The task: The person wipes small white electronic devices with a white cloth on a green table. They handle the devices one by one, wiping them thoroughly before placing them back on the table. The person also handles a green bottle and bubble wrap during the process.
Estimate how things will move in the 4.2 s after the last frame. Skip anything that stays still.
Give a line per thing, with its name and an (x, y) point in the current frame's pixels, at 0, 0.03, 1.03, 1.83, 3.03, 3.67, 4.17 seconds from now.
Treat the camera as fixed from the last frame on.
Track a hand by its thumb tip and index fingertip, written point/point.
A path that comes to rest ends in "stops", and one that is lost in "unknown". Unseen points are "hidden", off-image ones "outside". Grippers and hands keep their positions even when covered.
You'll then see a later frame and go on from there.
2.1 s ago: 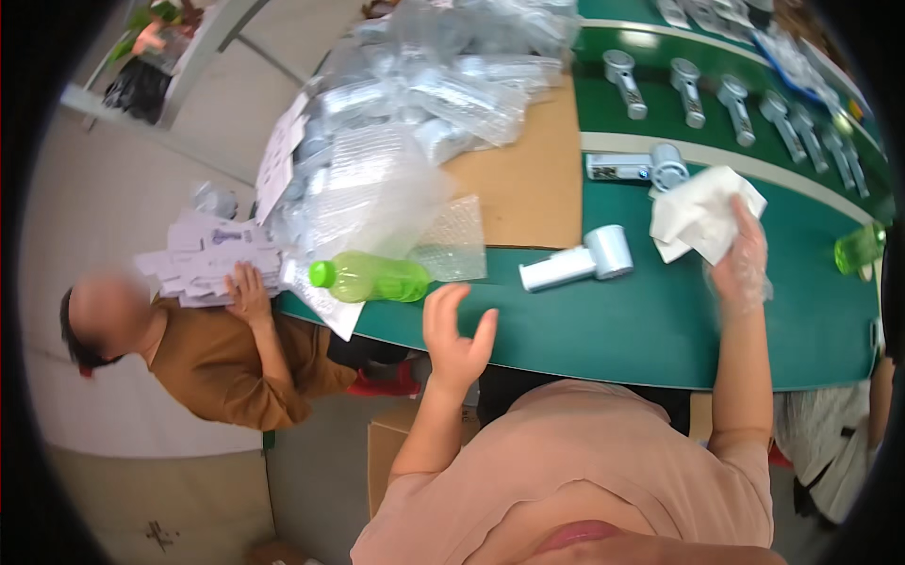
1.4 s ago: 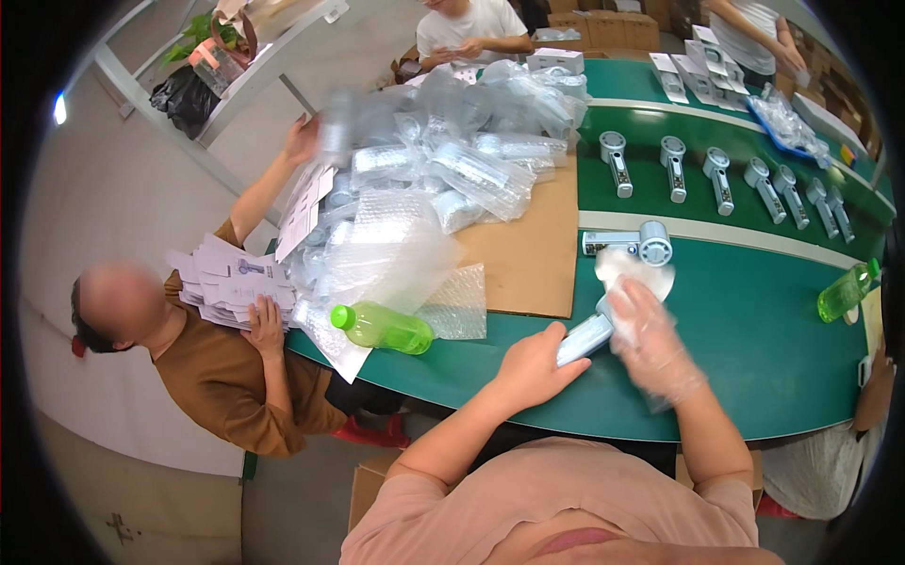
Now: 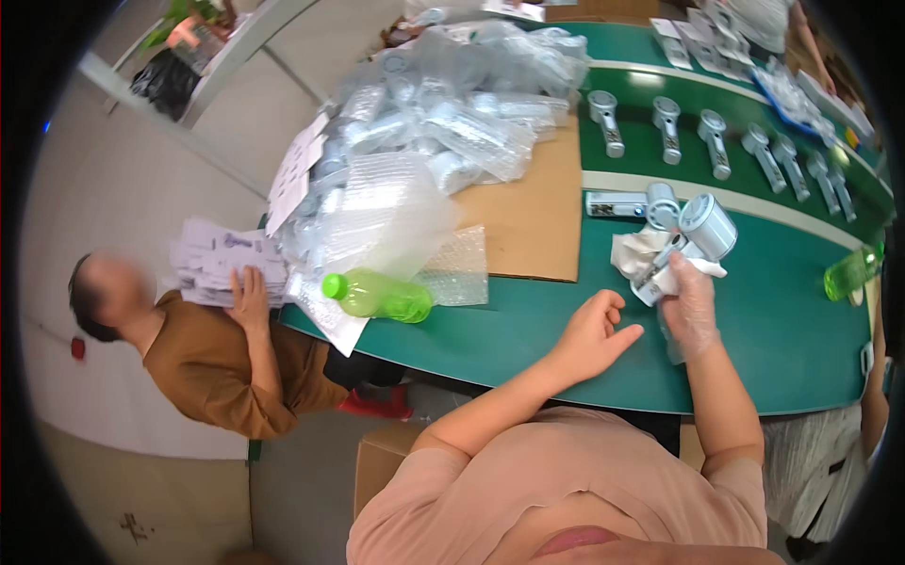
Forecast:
white cloth: (639, 256) (638, 260) (684, 250) (694, 303) (647, 280) (615, 306) (616, 302)
pale blue handheld fan: (689, 243) (689, 249) (746, 192) (772, 199) (676, 232) (599, 276) (593, 260)
pale blue handheld fan: (605, 119) (605, 119) (627, 115) (789, 320) stops
pale blue handheld fan: (667, 126) (667, 126) (663, 119) (786, 267) stops
left hand: (631, 330)/(624, 296) (629, 335)/(626, 304) (675, 155)/(647, 148) (743, 298)/(744, 275) (556, 344)/(554, 332) (602, 228)/(596, 201) (609, 243)/(594, 232)
right hand: (656, 265)/(653, 246) (658, 266)/(657, 245) (694, 233)/(699, 220) (750, 283)/(733, 242) (646, 277)/(655, 241) (602, 319)/(603, 283) (603, 302)/(603, 273)

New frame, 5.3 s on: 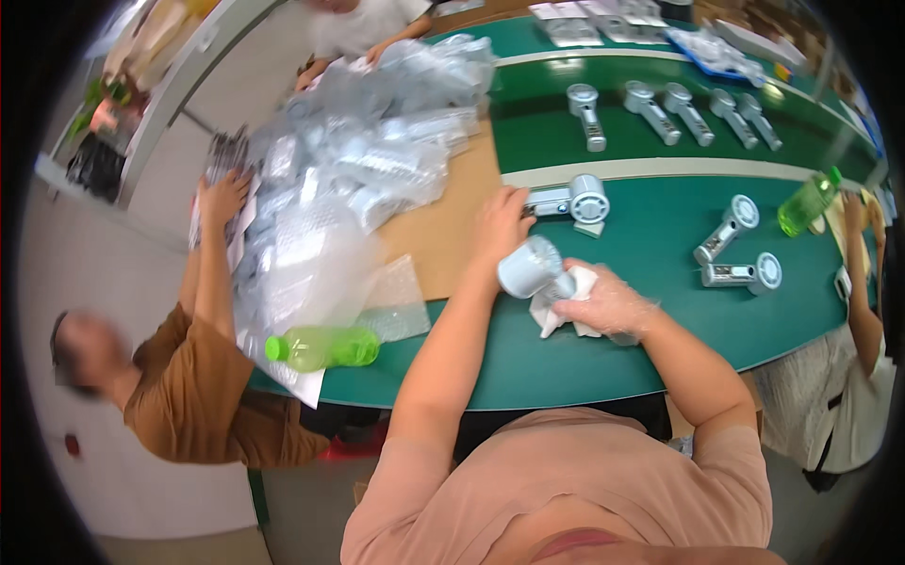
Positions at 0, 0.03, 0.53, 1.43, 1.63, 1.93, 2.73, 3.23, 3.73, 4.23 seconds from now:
white cloth: (566, 304) (565, 305) (569, 295) (569, 300) (572, 295) stops
pale blue handheld fan: (539, 271) (539, 270) (565, 242) (557, 231) (558, 225) (570, 222) (566, 222) stops
bubble wrap bag: (396, 301) (396, 301) (396, 301) (513, 261) (497, 249) (481, 270) stops
bubble wrap bag: hidden hidden hidden (421, 276) (412, 283) (414, 284) (414, 284) (406, 292) (330, 229) (411, 310)
left hand: (530, 225)/(523, 194) (530, 223)/(524, 191) (457, 277)/(436, 257) (521, 282)/(511, 283) (520, 281)/(512, 285) (480, 366)/(468, 357) (363, 348)/(324, 345) (505, 276)/(487, 260) (323, 249)/(319, 251) (489, 252)/(472, 243)
right hand: (553, 311)/(551, 278) (553, 311)/(549, 279) (567, 284)/(566, 255) (567, 272)/(570, 240) (569, 269)/(572, 238) stops

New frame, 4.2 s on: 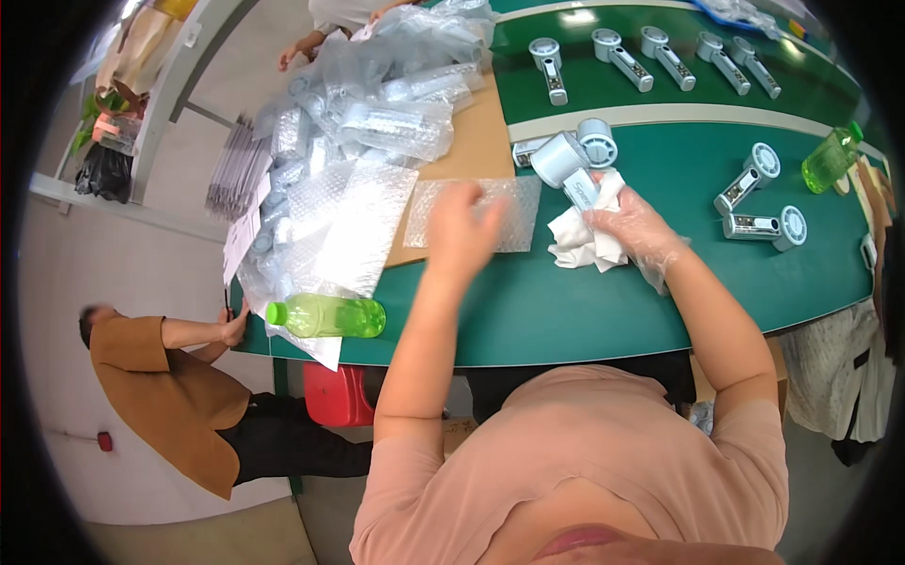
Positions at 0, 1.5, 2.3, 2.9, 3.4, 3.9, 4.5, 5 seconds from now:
white cloth: (585, 237) (549, 271) (531, 249) (566, 249) (590, 247) (594, 164) (575, 180) (711, 109)
pale blue handheld fan: (568, 168) hidden (495, 174) (499, 193) (530, 193) (256, 184) (315, 199) (315, 199)
pale blue handheld fan: (547, 66) (547, 66) (547, 66) (547, 66) (547, 66) (547, 66) (509, 67) (595, 72)
bubble wrap bag: (474, 215) (437, 199) (469, 138) (464, 186) (513, 211) (258, 185) (315, 199) (315, 199)
left hand: (495, 204)/(477, 196) (503, 205)/(499, 207) (510, 208)/(511, 196) (523, 192)/(530, 184) (474, 155)/(476, 160) (304, 162)/(297, 163) (515, 107)/(491, 103) (572, 108)/(565, 114)
right hand: (586, 216)/(588, 182) (519, 237)/(520, 225) (532, 184)/(519, 186) (537, 194)/(533, 210) (553, 155)/(554, 163) (635, 119)/(607, 115) (623, 142)/(588, 142) (715, 129)/(720, 104)

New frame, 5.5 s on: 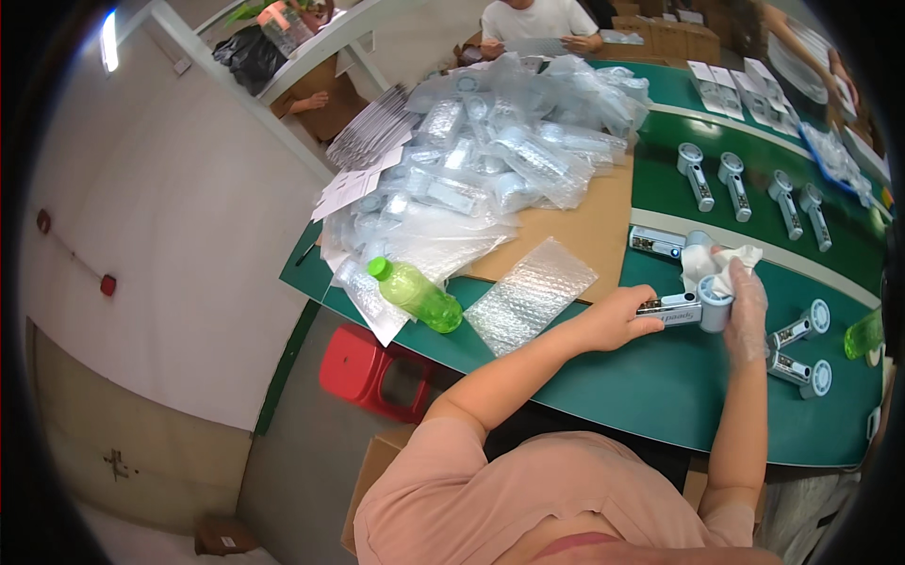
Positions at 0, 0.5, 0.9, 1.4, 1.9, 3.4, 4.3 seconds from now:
white cloth: (714, 263) (735, 258) (723, 279) (676, 307) (687, 291) (687, 308) (699, 313)
pale blue handheld fan: (696, 307) (689, 293) (704, 249) (691, 269) (712, 253) (686, 254) (699, 261)
bubble wrap bag: (530, 295) (530, 295) (530, 295) (530, 295) (574, 246) (533, 253) (537, 245)
left hand: (658, 327)/(653, 306) (669, 320)/(660, 306) (689, 300)/(680, 285) (638, 338)/(642, 321) (597, 268)/(600, 261) (585, 272)/(585, 264) (589, 281)/(587, 273)
right hand: (734, 259)/(722, 256) (739, 255)/(735, 235) (731, 286)/(720, 262) (646, 314)/(657, 285) (672, 296)/(680, 273) (683, 306)/(685, 286) (702, 311)/(699, 294)

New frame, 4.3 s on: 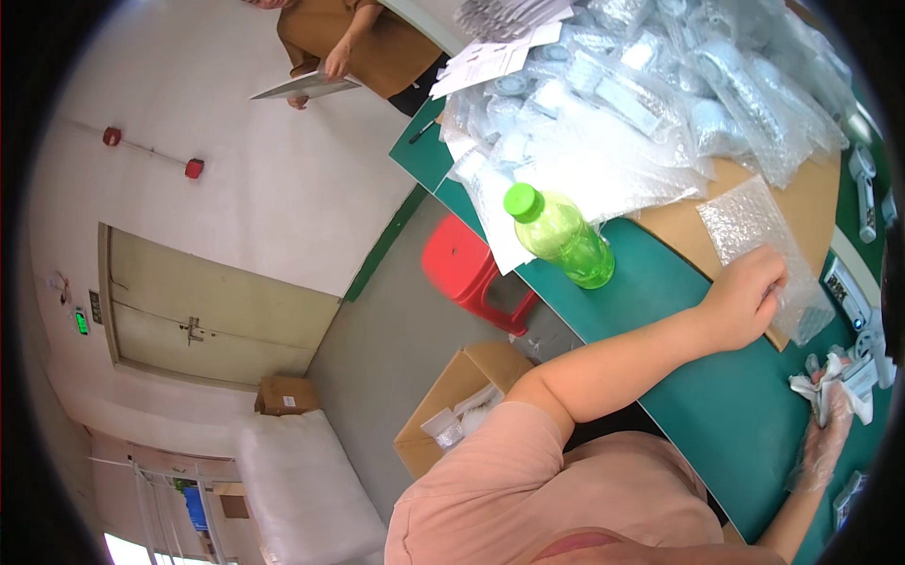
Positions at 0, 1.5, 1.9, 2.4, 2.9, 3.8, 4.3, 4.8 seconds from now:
white cloth: (831, 384) (820, 367) (818, 362) (809, 377) (766, 395) (783, 365) (779, 372) (776, 409)
pale blue handheld fan: (870, 356) (861, 336) (859, 328) (848, 284) (761, 302) (807, 298) (811, 291) (799, 301)
bubble wrap bag: (761, 251) (755, 239) (753, 233) (749, 219) (740, 206) (827, 215) (835, 191) (794, 249)
left hand: (768, 293)/(772, 284) (764, 307)/(765, 299) (768, 284)/(767, 283) (771, 269)/(766, 262) (758, 261)/(753, 259) (805, 306)/(808, 287) (808, 278)/(807, 265) (814, 348)/(819, 337)
right hand: (836, 389)/(840, 360) (813, 363)/(830, 340) (815, 358)/(829, 334) (834, 359)/(835, 332) (781, 360)/(775, 353) (822, 335)/(806, 333) (827, 344)/(810, 333) (818, 355)/(802, 339)

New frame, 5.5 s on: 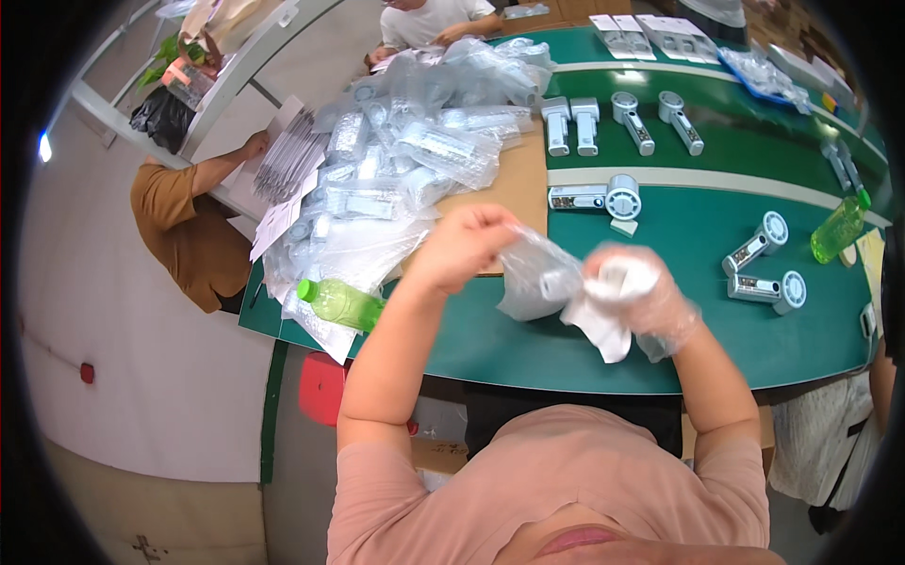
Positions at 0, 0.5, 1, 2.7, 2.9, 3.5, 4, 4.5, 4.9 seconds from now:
white cloth: (605, 305) (677, 157) (625, 122) (574, 266) (534, 241) (582, 266) (552, 278) (559, 302) (559, 305)
pale blue handheld fan: (552, 282) (390, 146) hidden hidden hidden hidden hidden hidden hidden
pale blue handheld fan: (556, 123) (556, 123) (550, 117) (680, 295) stops
pale blue handheld fan: (585, 123) (585, 123) (580, 117) (487, 264) (491, 286) (550, 247) (577, 256) (582, 239) (572, 230)
pale blue handheld fan: (631, 119) (631, 119) (621, 105) (781, 205) stops
pale blue handheld fan: (679, 119) (679, 119) (677, 113) (798, 213) stops
bubble wrap bag: (539, 274) (394, 147) hidden hidden hidden hidden hidden hidden hidden
left hand: (511, 226)/(515, 232) (449, 151)/(435, 130) (589, 152)/(555, 138) (477, 303)/(480, 277) (476, 325)/(486, 293) (547, 311)/(547, 286) (550, 319)/(553, 312) (406, 245)/(398, 234) (442, 243)/(440, 231)
right hand: (590, 293)/(588, 278) (677, 140)/(674, 140) (634, 135)/(645, 126) (636, 199)/(588, 207) (573, 262)/(558, 213) (587, 246)/(561, 238) (555, 279)/(546, 255) (546, 301)/(551, 269) (552, 297)/(552, 269)

